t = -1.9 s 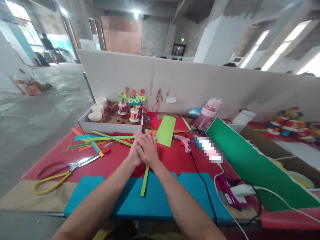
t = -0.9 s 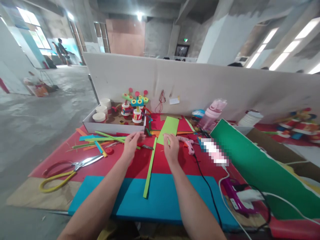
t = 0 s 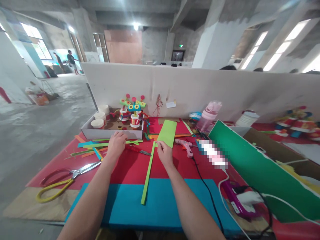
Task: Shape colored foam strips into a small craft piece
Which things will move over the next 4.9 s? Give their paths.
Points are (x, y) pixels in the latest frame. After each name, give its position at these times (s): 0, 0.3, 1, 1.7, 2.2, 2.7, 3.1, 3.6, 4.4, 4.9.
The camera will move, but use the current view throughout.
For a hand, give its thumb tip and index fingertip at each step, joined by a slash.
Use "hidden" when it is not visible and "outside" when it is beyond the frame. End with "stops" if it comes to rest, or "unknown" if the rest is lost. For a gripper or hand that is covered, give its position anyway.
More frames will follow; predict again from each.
folded lime green foam strip: (149, 172) (149, 172) (143, 177) (157, 146) (144, 162) (154, 148) (155, 147) (144, 157) (132, 141) (138, 158)
yellow foam strip: (101, 157) (101, 157) (101, 157) (101, 157) (101, 157) (101, 157) (101, 157) (101, 146) (103, 125) (142, 130)
blue foam strip: (98, 154) (98, 154) (98, 154) (98, 154) (98, 154) (98, 154) (98, 154) (104, 151) (116, 144) (148, 142)
left hand: (125, 140)/(128, 140) (145, 152)/(148, 152) (155, 167)/(150, 167) (148, 156)/(152, 153) (151, 147)/(150, 147) (151, 153)/(149, 157) (148, 152)/(148, 154) (117, 147)/(121, 148) (109, 130)/(107, 133) (144, 135)/(141, 139)
right hand: (159, 143)/(155, 143) (159, 143)/(155, 142) (157, 154)/(153, 155) (172, 141)/(173, 137) (155, 143)/(154, 147) (159, 142)/(160, 146) (165, 140)/(166, 143) (151, 145)/(152, 151) (127, 140)/(126, 145) (153, 142)/(152, 138)

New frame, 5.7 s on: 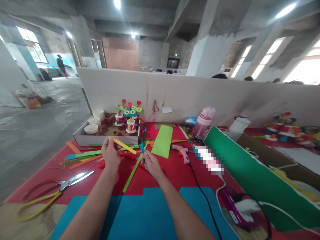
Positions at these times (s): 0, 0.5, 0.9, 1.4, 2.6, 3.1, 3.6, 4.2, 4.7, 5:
yellow foam strip: (123, 145) (138, 164) (146, 170) (146, 176) stops
blue foam strip: (142, 149) (154, 157) (156, 158) (157, 158) (156, 158) (156, 158) (155, 158) (130, 139) (100, 149) (100, 149)
red foam strip: hidden hidden hidden hidden (118, 147) (122, 141) (121, 133) (134, 139) (137, 146) (138, 148)
long lime green foam strip: (93, 153) (93, 153) (93, 153) (109, 154) (95, 156) stops
left hand: (114, 137)/(116, 139) (139, 147)/(137, 151) (144, 151)/(143, 156) (105, 156)/(115, 152) (103, 148)/(107, 147) (111, 145)/(113, 146) (119, 144)/(120, 143) (123, 149)/(124, 150) (130, 153)/(130, 154) (129, 153)/(131, 154)
right hand: (143, 153)/(139, 154) (149, 149)/(148, 153) (153, 148)/(150, 154) (154, 148)/(151, 154) (152, 149)/(149, 155) (152, 148)/(149, 154) (152, 148)/(150, 153) (136, 140)/(134, 140) (138, 147)/(136, 145) (137, 151)/(135, 147)

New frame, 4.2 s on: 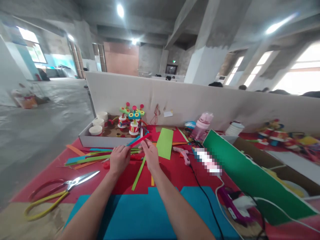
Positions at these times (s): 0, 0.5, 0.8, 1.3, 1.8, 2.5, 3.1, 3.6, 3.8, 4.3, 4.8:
folded lime green foam strip: (140, 171) (140, 171) (140, 171) (140, 171) (140, 171) (140, 171) (147, 156) (125, 148) stops
yellow foam strip: (153, 180) (153, 180) (153, 180) (153, 180) (153, 180) (151, 158) (159, 156) (166, 152) (173, 149) (154, 158) (144, 165)
blue foam strip: (134, 141) (105, 150) (105, 150) (105, 150) (105, 150) (105, 150) (105, 150) (105, 150) (105, 150) hidden hidden
red foam strip: (141, 141) (144, 147) (144, 149) (149, 152) (165, 158) (156, 155) (161, 156) (168, 153) (169, 156) (155, 162) (156, 160)
left hand: (130, 150)/(130, 150) (136, 154)/(136, 155) (136, 154)/(137, 154) (140, 155)/(138, 159) (144, 163)/(142, 165) (146, 156)/(146, 159) (137, 159)/(136, 161) (140, 152)/(141, 153) (137, 159)/(141, 155) (138, 151)/(140, 150) (148, 159)/(146, 163)
right hand: (143, 141)/(141, 141) (146, 148)/(143, 146) (145, 151)/(143, 147) (154, 147)/(152, 151) (166, 148)/(164, 150) (150, 159)/(148, 157) (156, 154)/(155, 157) (164, 151)/(162, 153) (170, 148)/(170, 149) (152, 156)/(151, 158) (149, 153)/(148, 153)

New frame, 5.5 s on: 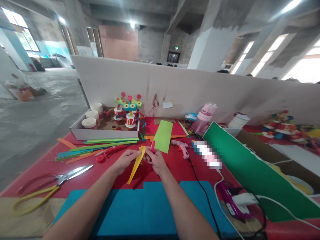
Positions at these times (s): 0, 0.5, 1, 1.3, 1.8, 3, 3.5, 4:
yellow foam strip: (137, 165) (136, 165) (133, 164) (130, 158) (129, 156) (130, 157) (130, 155) (132, 162)
red foam strip: (153, 149) (153, 149) (152, 149) (151, 153) (144, 149) (146, 151) (148, 149) (145, 150)
left hand: (142, 151)/(145, 158) (142, 152)/(145, 159) (142, 154)/(143, 158) (134, 143)/(141, 151) (138, 145)/(138, 149) (135, 143)/(138, 148) (134, 142)/(136, 153) (143, 150)/(140, 155)
right hand: (145, 148)/(143, 152) (146, 147)/(145, 153) (145, 147)/(143, 149) (152, 142)/(143, 145) (144, 147)/(143, 152) (145, 149)/(144, 152) (146, 147)/(145, 151) (143, 149)/(144, 153)

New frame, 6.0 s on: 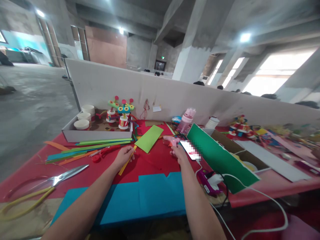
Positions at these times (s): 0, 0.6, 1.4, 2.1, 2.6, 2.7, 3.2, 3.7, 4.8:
pink hot glue gun: (172, 141) (160, 144) (148, 150) stops
right hand: (171, 147)/(173, 145) (157, 147)/(157, 150) (146, 155)/(147, 155) (146, 154)/(146, 151) stops

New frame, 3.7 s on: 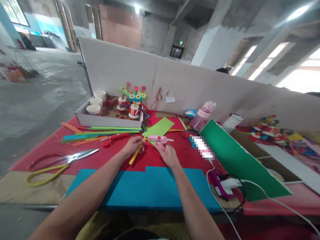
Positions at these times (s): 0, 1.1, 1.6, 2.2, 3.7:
right hand: (156, 145)/(156, 142) (156, 145)/(156, 142) (156, 145)/(156, 143) (160, 145)/(160, 148) unknown

